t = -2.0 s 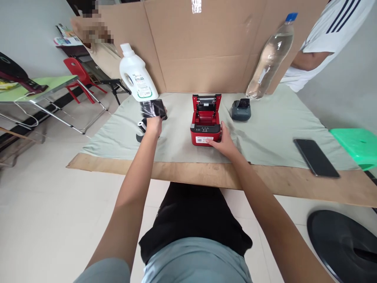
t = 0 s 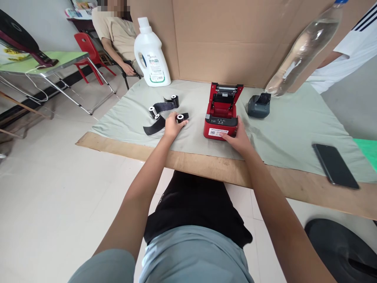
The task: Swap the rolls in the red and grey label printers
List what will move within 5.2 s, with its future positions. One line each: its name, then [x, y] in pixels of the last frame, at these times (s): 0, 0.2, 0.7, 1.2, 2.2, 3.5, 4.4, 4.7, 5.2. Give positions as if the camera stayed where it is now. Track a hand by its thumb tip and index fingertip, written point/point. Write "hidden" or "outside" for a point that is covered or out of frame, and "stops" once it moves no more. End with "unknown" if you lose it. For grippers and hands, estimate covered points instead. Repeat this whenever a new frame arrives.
black roll with white core: [182, 118] [182, 119] [182, 101] [182, 107] stops
black roll with white core: [159, 121] [159, 121] [159, 121] [159, 121] [204, 84] [221, 112] [220, 113] [221, 113] [223, 109]
left hand: [187, 122]/[180, 119] [188, 122]/[180, 120] [189, 107]/[182, 101] [177, 94]/[172, 91] [198, 87]/[195, 83] [219, 124]/[222, 115] [218, 121]/[221, 121] [218, 118]/[220, 120] [219, 123]/[222, 123]
right hand: [219, 134]/[235, 113] [220, 133]/[230, 114] [221, 133]/[228, 118] [220, 134]/[228, 118] [205, 97]/[200, 88] [224, 113]/[218, 113] [221, 116]/[213, 113] [220, 115]/[214, 112] [241, 84]/[239, 87]

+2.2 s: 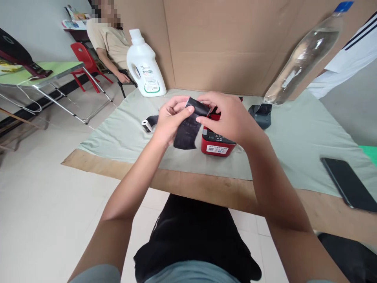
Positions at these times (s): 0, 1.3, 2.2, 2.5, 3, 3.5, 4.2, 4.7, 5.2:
red label printer: [218, 141] [218, 141] [218, 141] [218, 141] [222, 130] [224, 133] [221, 135] stops
black roll with white core: [198, 108] [219, 127] [218, 127] [219, 128] [221, 125] hidden hidden hidden hidden
left hand: [193, 105]/[189, 100] [218, 142]/[221, 132] [216, 138]/[220, 138] [216, 136]/[219, 137] [217, 141]/[221, 141] [226, 127]/[228, 127] [228, 106]/[224, 108] [206, 127]/[205, 121] [210, 129]/[205, 126]
right hand: [201, 117]/[195, 107] [222, 127]/[216, 127] [219, 130]/[211, 127] [219, 130]/[212, 126] [240, 97]/[238, 100] [230, 115]/[235, 116] [228, 129]/[225, 117] stops

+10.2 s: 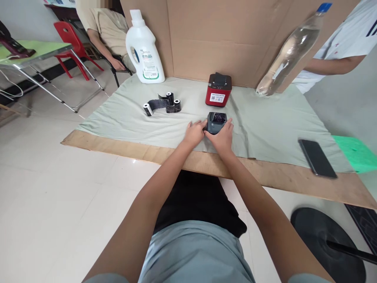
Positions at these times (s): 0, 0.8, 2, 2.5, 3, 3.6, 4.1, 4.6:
right hand: [206, 133]/[231, 117] [206, 133]/[228, 117] [207, 133]/[230, 115] [207, 132]/[229, 115] [207, 132]/[230, 115] [211, 128]/[232, 116] [229, 114]/[232, 107] [227, 103]/[220, 102]

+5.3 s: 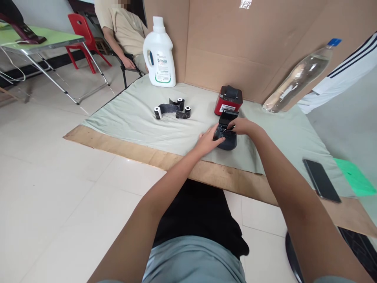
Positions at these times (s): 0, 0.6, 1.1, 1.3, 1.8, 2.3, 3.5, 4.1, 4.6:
grey label printer: [226, 135] [226, 138] [226, 138] [226, 138] [225, 132] [227, 122] [226, 137] stops
black and white roll: [158, 112] [158, 112] [158, 112] [158, 112] [158, 112] [161, 97] [229, 123] [228, 127] [228, 131]
thin black roll: [227, 127] [218, 126] [213, 113] [203, 100] [197, 108] stops
left hand: [224, 138]/[220, 123] [217, 121]/[217, 125] [204, 117]/[208, 125] [203, 120]/[209, 126] [216, 132]/[216, 137] [219, 136]/[220, 139] [222, 128]/[223, 122] [218, 128]/[222, 127] [218, 133]/[226, 130]
right hand: [233, 132]/[228, 131] [219, 126]/[221, 125] [215, 114]/[216, 113] [202, 101]/[205, 100] [177, 103]/[178, 96] [166, 98]/[162, 97] [232, 124]/[229, 121] [230, 127]/[226, 125] [232, 125]/[233, 121]

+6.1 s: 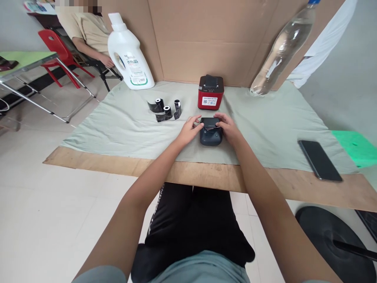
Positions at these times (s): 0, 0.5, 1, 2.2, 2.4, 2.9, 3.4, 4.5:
red label printer: [210, 93] [210, 93] [210, 93] [212, 92] [211, 92] [211, 116] stops
grey label printer: [211, 132] [211, 133] [209, 129] [241, 107] stops
left hand: [202, 124]/[203, 117] [205, 125]/[204, 116] [198, 128]/[206, 116] [201, 92]/[201, 85] [204, 93]/[203, 84] [203, 126]/[197, 110] [201, 131]/[194, 112] [199, 128]/[197, 117]
right hand: [216, 124]/[214, 116] [216, 125]/[216, 113] [199, 141]/[224, 118] [209, 98]/[221, 84] [206, 99]/[220, 82] [206, 129]/[224, 106] [204, 133]/[222, 111] [207, 133]/[218, 114]

